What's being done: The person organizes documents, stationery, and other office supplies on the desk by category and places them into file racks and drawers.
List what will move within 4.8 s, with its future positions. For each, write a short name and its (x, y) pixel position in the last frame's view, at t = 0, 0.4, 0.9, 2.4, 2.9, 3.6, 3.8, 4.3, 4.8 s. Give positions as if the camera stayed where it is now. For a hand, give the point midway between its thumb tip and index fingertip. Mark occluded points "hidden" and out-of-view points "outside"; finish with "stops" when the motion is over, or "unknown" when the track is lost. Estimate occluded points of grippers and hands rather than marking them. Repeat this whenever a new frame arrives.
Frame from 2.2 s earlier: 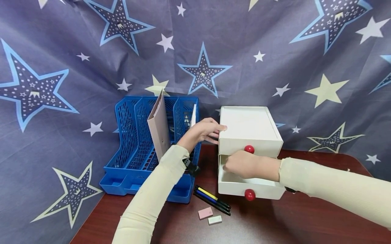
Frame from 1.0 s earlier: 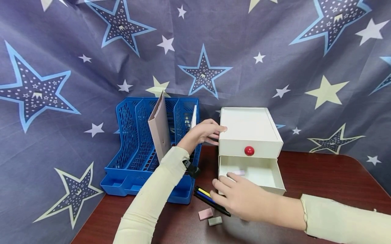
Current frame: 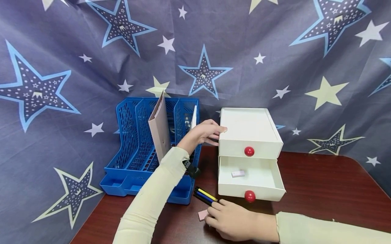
right hand: (205, 221) (207, 220) (206, 223) (207, 223) (207, 222) (212, 212) (217, 205) (223, 183) (229, 171)

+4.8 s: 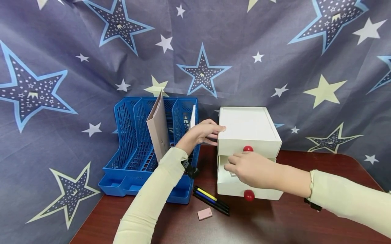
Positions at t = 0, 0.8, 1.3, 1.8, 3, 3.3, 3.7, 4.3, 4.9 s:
right hand: (228, 170) (229, 168) (229, 172) (228, 172) (228, 174) (228, 173) (227, 173) (219, 176) (204, 193)

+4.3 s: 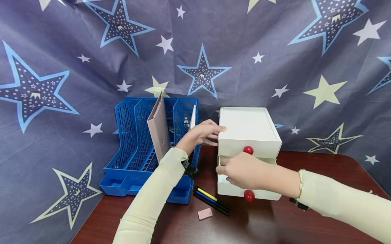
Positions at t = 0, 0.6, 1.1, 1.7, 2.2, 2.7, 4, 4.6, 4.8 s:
right hand: (219, 176) (204, 193) (196, 211) (198, 217) (198, 218) (197, 217) (194, 220) (200, 216) (202, 212)

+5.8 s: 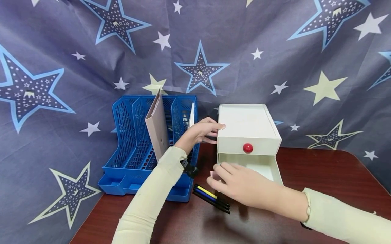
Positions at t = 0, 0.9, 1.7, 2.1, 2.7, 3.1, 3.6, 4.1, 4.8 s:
right hand: (210, 179) (235, 168) (245, 168) (248, 167) (250, 172) (248, 171) (248, 174) (244, 175) (239, 175)

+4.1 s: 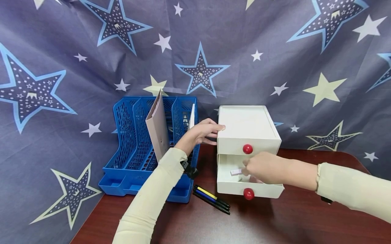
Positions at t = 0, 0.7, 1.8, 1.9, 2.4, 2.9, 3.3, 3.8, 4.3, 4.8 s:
white drawer with red knob: (249, 181) (249, 181) (249, 181) (249, 181) (249, 178) (249, 178) (248, 175) (248, 174) (247, 170) (247, 168)
right hand: (244, 176) (239, 176) (236, 197) (238, 195) (238, 193) (237, 192) (238, 188) (237, 186) (235, 179) (235, 173)

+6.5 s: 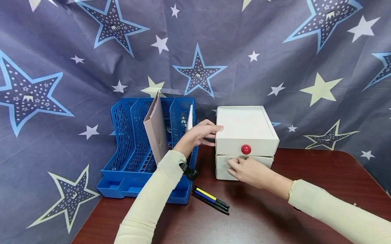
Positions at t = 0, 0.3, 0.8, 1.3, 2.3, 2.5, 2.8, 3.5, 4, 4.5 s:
right hand: (231, 167) (231, 166) (231, 166) (233, 167) (235, 180) (236, 179) (234, 179) stops

